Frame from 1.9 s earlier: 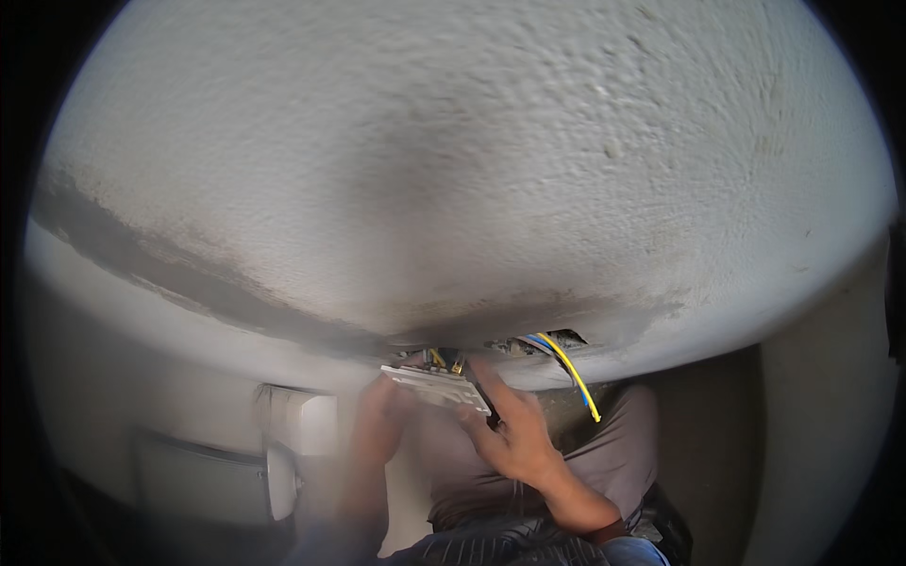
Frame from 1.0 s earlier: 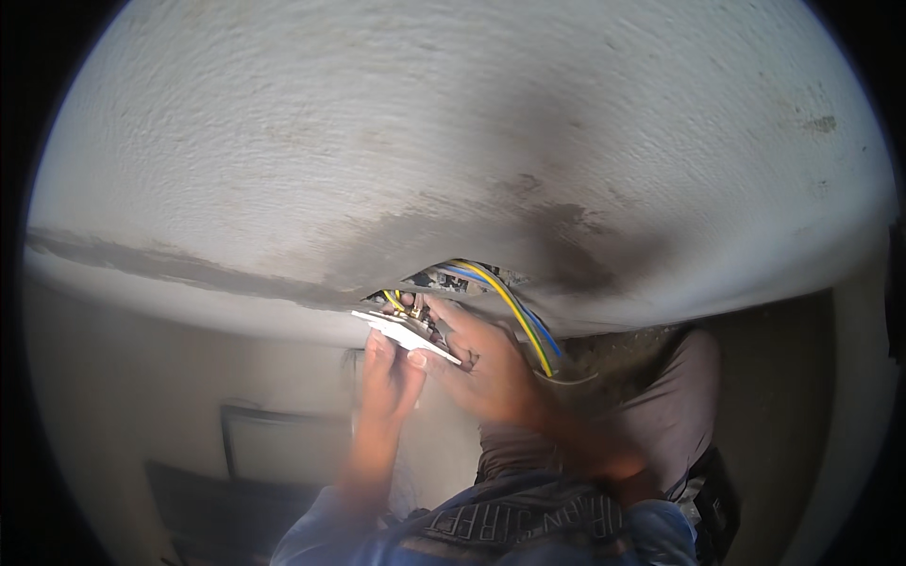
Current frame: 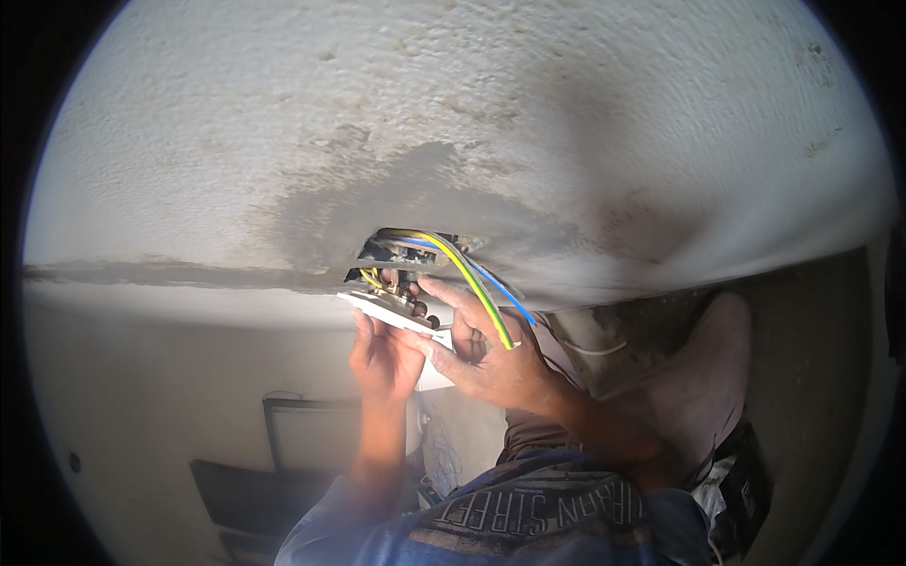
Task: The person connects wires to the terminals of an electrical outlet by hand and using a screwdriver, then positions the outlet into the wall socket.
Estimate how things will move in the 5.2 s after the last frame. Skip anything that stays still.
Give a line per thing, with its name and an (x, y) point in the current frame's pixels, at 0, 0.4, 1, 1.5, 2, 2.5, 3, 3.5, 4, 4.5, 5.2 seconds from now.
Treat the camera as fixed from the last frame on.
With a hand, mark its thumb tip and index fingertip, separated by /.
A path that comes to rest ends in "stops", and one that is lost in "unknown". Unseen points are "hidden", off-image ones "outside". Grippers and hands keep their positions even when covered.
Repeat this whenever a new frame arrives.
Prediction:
white electrical outlet: (395, 316) (390, 310) (419, 308) (425, 306) (395, 319) (396, 295) (393, 297) (398, 302) (405, 301) (404, 297) (401, 293)
left hand: (348, 313)/(383, 272) (343, 315)/(382, 276) (366, 310)/(415, 274) (398, 317)/(429, 266) (364, 320)/(404, 272) (384, 310)/(413, 261) (371, 307)/(412, 270) (401, 310)/(413, 272) (393, 314)/(416, 248) (381, 314)/(408, 272) (402, 312)/(394, 269)
right hand: (429, 350)/(427, 282) (442, 339)/(420, 307) (467, 335)/(447, 301) (472, 343)/(462, 305) (441, 398)/(421, 341) (436, 379)/(421, 331) (440, 384)/(429, 343) (453, 378)/(438, 342) (469, 352)/(466, 300) (452, 342)/(458, 272) (460, 339)/(443, 313)

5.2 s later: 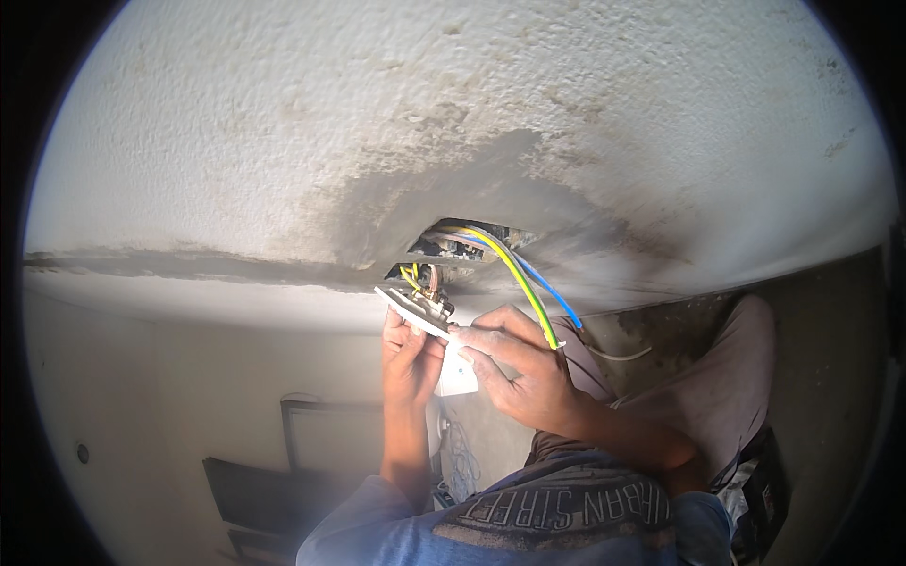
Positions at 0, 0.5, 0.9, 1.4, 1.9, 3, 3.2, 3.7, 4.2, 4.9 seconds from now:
white electrical outlet: (418, 311) (424, 310) (415, 314) (402, 316) (398, 318) (422, 310) (425, 312) (426, 311) (429, 308) (442, 305)
left hand: (419, 328)/(411, 287) (422, 323)/(415, 285) (432, 343)/(390, 297) (405, 337)/(381, 295) (414, 333)/(374, 289) (452, 336)/(362, 286) (457, 336)/(378, 282) (455, 339)/(387, 288) (459, 337)/(385, 285) (486, 338)/(396, 272)
right hand: (472, 355)/(456, 332) (484, 345)/(464, 323) (471, 362)/(454, 338) (452, 408)/(427, 361) (466, 321)/(442, 273) (458, 307)/(433, 273) (447, 297)/(433, 271) (475, 330)/(430, 277) (458, 311)/(435, 281) (474, 297)/(443, 261)

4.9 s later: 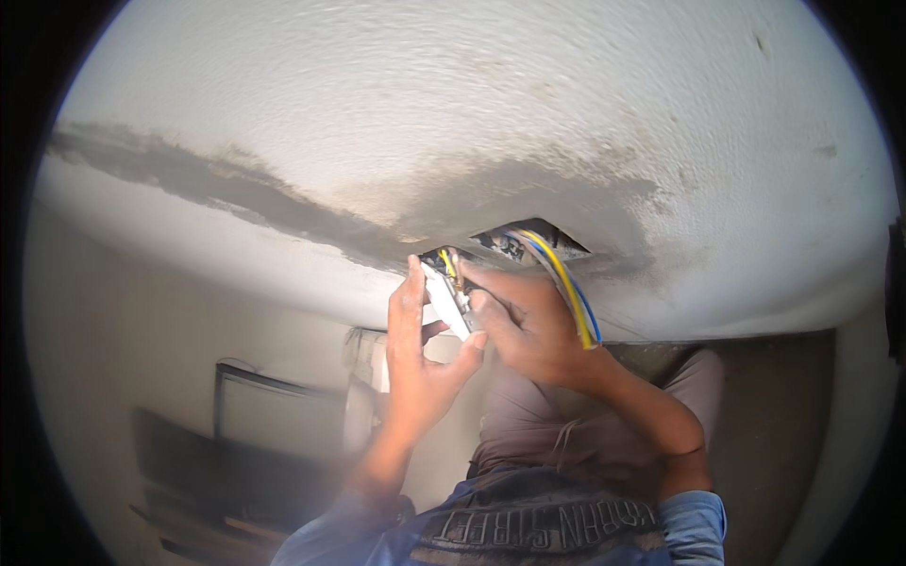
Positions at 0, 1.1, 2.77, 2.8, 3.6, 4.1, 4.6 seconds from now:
white electrical outlet: (450, 300) (449, 290) (493, 292) (495, 290) (512, 279) (507, 278) (502, 280)
left hand: (480, 339)/(411, 259) (450, 313)/(419, 261) (485, 286)/(498, 273) (487, 285)/(499, 272) (490, 288)/(496, 280) (480, 282)/(488, 272) (472, 291)/(479, 283)
right hand: (485, 299)/(464, 260) (439, 302)/(479, 289) (459, 278)/(478, 258) (459, 277)/(477, 256) (529, 277)/(539, 253) (522, 294)/(537, 271) (523, 290)/(533, 271)

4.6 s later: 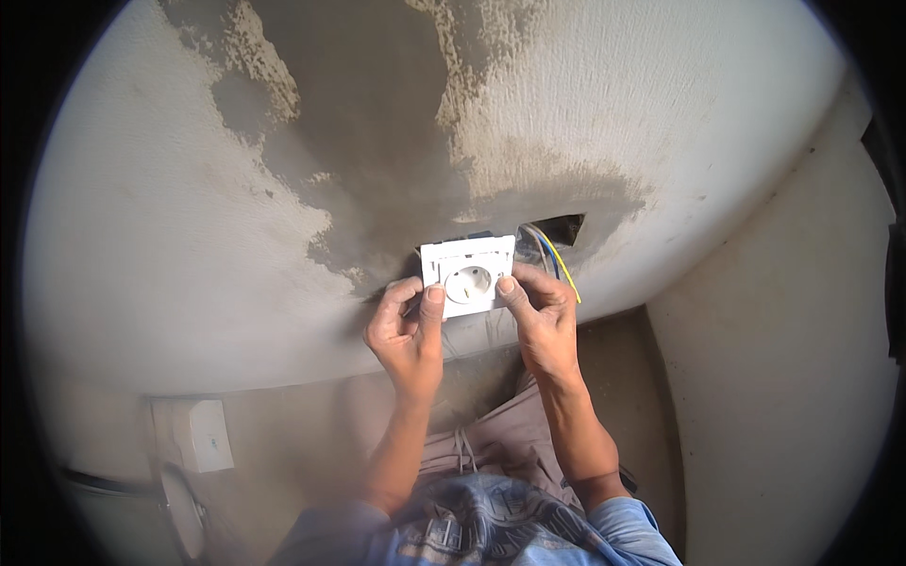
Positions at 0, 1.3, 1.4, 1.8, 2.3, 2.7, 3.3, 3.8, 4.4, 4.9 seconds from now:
white electrical outlet: (469, 277) (468, 278) (478, 282) (486, 296) (507, 284) (512, 277) (499, 274) (489, 274) (460, 264) (458, 265)
left hand: (438, 290)/(430, 285) (452, 299)/(453, 294) (465, 305)/(463, 294) (473, 316)/(458, 296) (495, 310)/(479, 289) (497, 300)/(484, 284) (488, 300)/(482, 284) (473, 298)/(464, 281) (457, 279)/(447, 273) (457, 280)/(452, 276)
right hand: (499, 283)/(493, 269) (482, 291)/(491, 263) (491, 294)/(501, 270) (493, 297)/(499, 278) (516, 290)/(524, 268) (522, 281)/(524, 263) (505, 281)/(512, 261) (500, 281)/(505, 267) (473, 279)/(487, 268) (475, 277)/(491, 271)

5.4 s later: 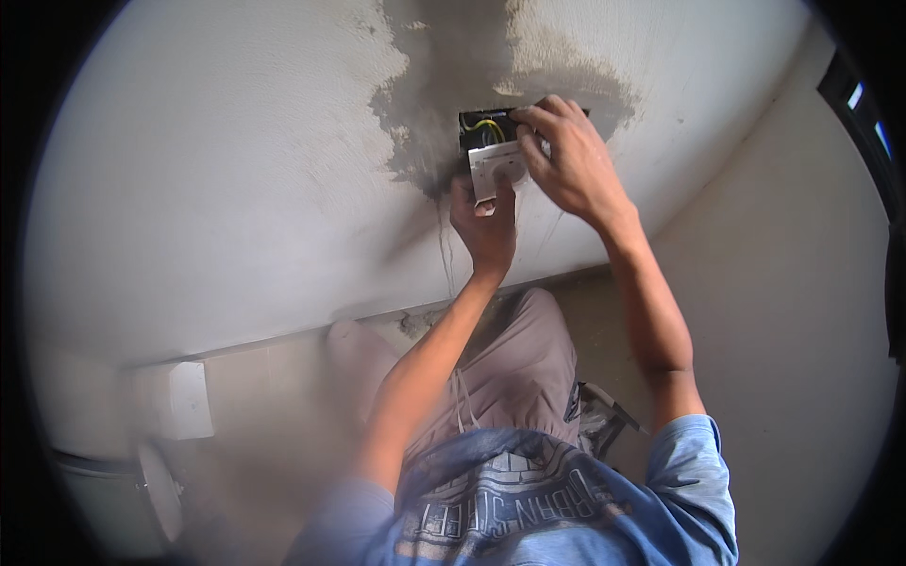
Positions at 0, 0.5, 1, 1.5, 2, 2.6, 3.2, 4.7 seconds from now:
white electrical outlet: (498, 171) (498, 182) (485, 187) (478, 186) (478, 177) (459, 191) (470, 189) (458, 194)
left hand: (504, 174)/(495, 178) (496, 183)/(491, 187) (477, 200)/(476, 194) (502, 208)/(434, 163) (470, 167)/(469, 175) (489, 196)/(420, 166) (501, 199)/(435, 149) (471, 212)/(409, 173)
right hand: (525, 133)/(522, 117) (531, 151)/(515, 128) (513, 179)/(515, 187) (511, 210)/(509, 187) (480, 236)/(488, 185) (508, 152)/(493, 162) (501, 164)/(486, 169) (534, 193)/(524, 174)

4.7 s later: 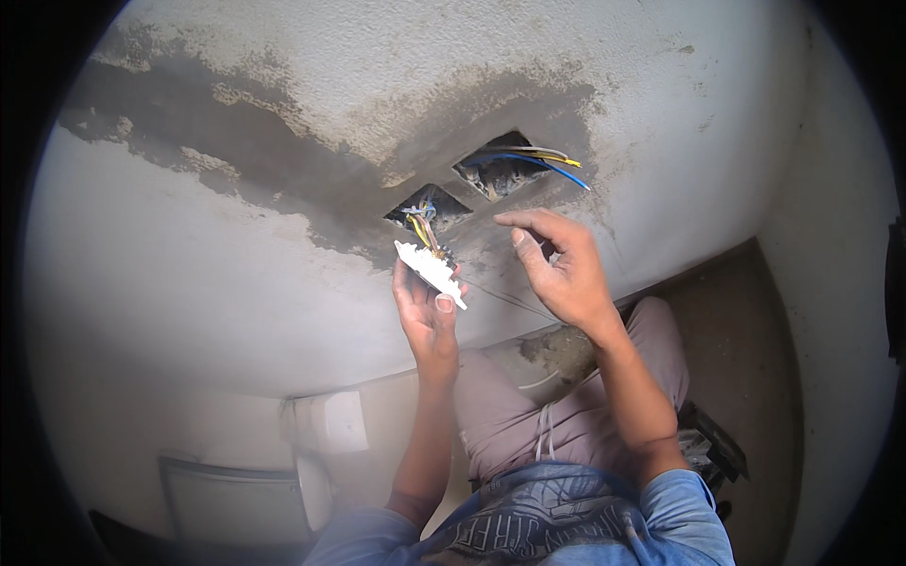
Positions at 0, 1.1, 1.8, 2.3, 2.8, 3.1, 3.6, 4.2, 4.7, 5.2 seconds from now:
white electrical outlet: (430, 275) (451, 239) (464, 239) (463, 237) (425, 260) (425, 260) (411, 264) (431, 248) (424, 258) (437, 254)
bundle of long blue, brown and yellow-green wires: (544, 158) (510, 157) (511, 176) (502, 186) (506, 195) (506, 195) (506, 195) (506, 195) hidden hidden
left hand: (443, 292)/(406, 254) (491, 258)/(430, 229) (507, 252)/(430, 229) (508, 267)/(436, 234) (344, 467)/(380, 404) outside outside (445, 252)/(455, 229) (445, 250)/(446, 240) (426, 256)/(448, 239)
right hand: (525, 238)/(507, 219) (538, 164)/(549, 168) (525, 178)/(551, 190) (514, 189)/(535, 206) (630, 186)/(615, 222) (586, 300)/(582, 317) (446, 246)/(447, 203) (447, 195)/(445, 184) (436, 186)/(479, 192) (468, 165)/(490, 196)

